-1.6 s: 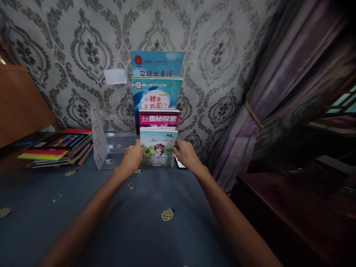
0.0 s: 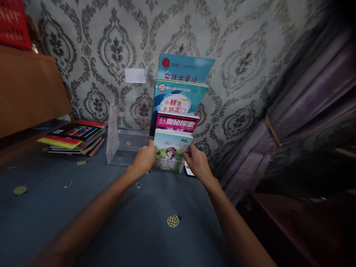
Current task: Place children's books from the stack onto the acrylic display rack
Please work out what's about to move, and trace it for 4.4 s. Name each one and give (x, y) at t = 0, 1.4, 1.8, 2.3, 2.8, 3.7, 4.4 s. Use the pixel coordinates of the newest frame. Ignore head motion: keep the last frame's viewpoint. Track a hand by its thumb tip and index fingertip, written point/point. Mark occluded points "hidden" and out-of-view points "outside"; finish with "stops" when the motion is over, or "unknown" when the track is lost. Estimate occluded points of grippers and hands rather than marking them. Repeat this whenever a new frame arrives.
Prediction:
right hand: (185, 153)/(184, 152) (185, 153)/(184, 153) (188, 149)/(188, 144) (190, 147)/(192, 142) (191, 148)/(193, 142) unknown

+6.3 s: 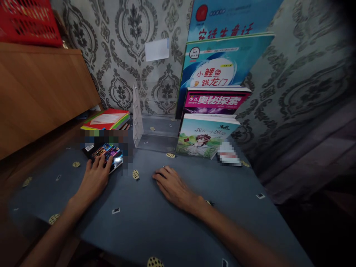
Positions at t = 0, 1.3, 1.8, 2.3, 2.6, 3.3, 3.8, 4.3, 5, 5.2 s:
blue Earth book with black back cover: (105, 156) (142, 180) (180, 201) (177, 196) (177, 199) (178, 196) (176, 199) (180, 202) (178, 200) (178, 197)
left hand: (104, 169)/(111, 157) (130, 174)/(125, 167) (161, 191)/(156, 184) (155, 169)/(155, 169) (151, 171)/(155, 171) (149, 173)/(152, 171) (151, 174)/(154, 173) (155, 208)/(167, 193) (161, 180)/(164, 174) (161, 181)/(163, 176)
right hand: (156, 181)/(152, 181) (180, 176)/(174, 171) (193, 169)/(188, 166) (190, 174)/(186, 172) (189, 173)/(185, 171) (151, 185)/(154, 177) (196, 192)/(198, 184) (202, 194)/(204, 194) (197, 205)/(204, 216) (188, 192)/(191, 198)

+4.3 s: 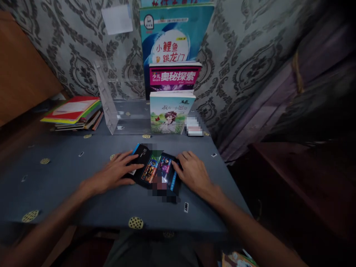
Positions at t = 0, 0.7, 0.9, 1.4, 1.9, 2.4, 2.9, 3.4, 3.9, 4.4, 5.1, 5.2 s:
blue Earth book with black back cover: (155, 171) (153, 171) (153, 168) (153, 170) (153, 168) (152, 166) (151, 166) (152, 166) (154, 165) (151, 175) (149, 190) (148, 174)
left hand: (134, 181)/(144, 167) (138, 158)/(141, 153) (138, 158)/(140, 154) (137, 159)/(141, 155) (137, 158)/(141, 154) (140, 153)/(144, 151) (140, 153)/(144, 150) (141, 154)/(144, 149) (160, 187)/(160, 168) (158, 238)/(164, 188) (132, 198)/(141, 189) (138, 172)/(133, 164)
right hand: (173, 162)/(175, 162) (168, 171)/(174, 177) (160, 162)/(164, 167) (140, 149)/(135, 147) (168, 146)/(161, 143) (166, 150)/(164, 144) (161, 191)/(160, 164) (147, 230)/(141, 192) (169, 182)/(163, 165) (163, 167)/(160, 152) (175, 215)/(162, 176) (171, 192)/(162, 178)

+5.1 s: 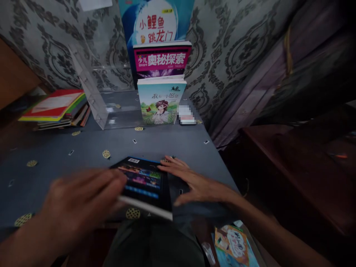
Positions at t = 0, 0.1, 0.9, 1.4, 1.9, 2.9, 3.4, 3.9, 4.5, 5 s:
blue Earth book with black back cover: (142, 182) (140, 167) (150, 154) (149, 156) (149, 157) (149, 156) (149, 155) (150, 154) (138, 156) (139, 156)
left hand: (123, 193)/(132, 184) (127, 166)/(121, 159) (141, 132)/(140, 130) (136, 146)/(135, 133) (136, 146)/(136, 133) (145, 144)/(150, 137) (158, 142)/(165, 135) (158, 169)/(172, 167) (161, 154)/(160, 149) (163, 144)/(160, 141)
right hand: (170, 203)/(156, 167) (165, 182)/(156, 169) (161, 163)/(166, 170) (156, 146)/(157, 152) (153, 141)/(146, 137) (167, 130)/(162, 131) (168, 129)/(162, 129) stops

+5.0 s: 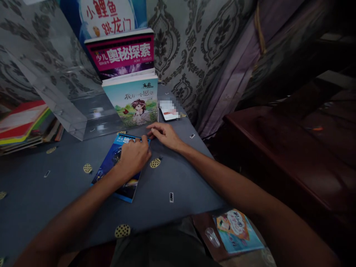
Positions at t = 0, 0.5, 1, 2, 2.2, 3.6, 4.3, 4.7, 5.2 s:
blue Earth book with black back cover: (122, 165) (124, 165) (125, 165) (122, 156) (122, 156) (121, 160) (124, 158) (125, 159) (120, 155)
left hand: (147, 147)/(144, 144) (146, 144)/(142, 145) (138, 165)/(141, 151) (134, 182)/(136, 167) (133, 181)/(137, 167) (132, 163)/(137, 152) (103, 144)/(101, 135) (109, 146)/(111, 143) (104, 143)/(107, 138)
right hand: (150, 130)/(145, 129) (150, 129)/(145, 129) (145, 140)/(142, 141) (137, 149)/(132, 146) (137, 154)/(132, 152) (136, 180)/(128, 147) (128, 145)/(130, 133) (128, 145)/(131, 133) (129, 154)/(132, 153)

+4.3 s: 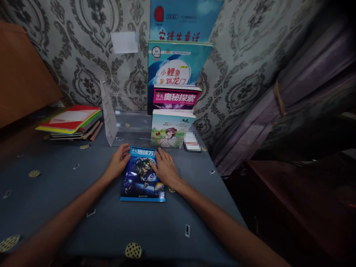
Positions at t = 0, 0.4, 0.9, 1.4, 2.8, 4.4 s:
blue Earth book with black back cover: (144, 173) (145, 173) (146, 169) (154, 168) (171, 145) (172, 120)
left hand: (132, 154)/(131, 145) (138, 157)/(138, 155) (136, 153)/(138, 150) (141, 165)/(146, 161) (160, 147)/(159, 144) (154, 125)/(152, 127)
right hand: (150, 162)/(154, 151) (151, 161)/(155, 151) (157, 171)/(155, 170) (168, 169)/(164, 169) (186, 149)/(181, 150) unknown

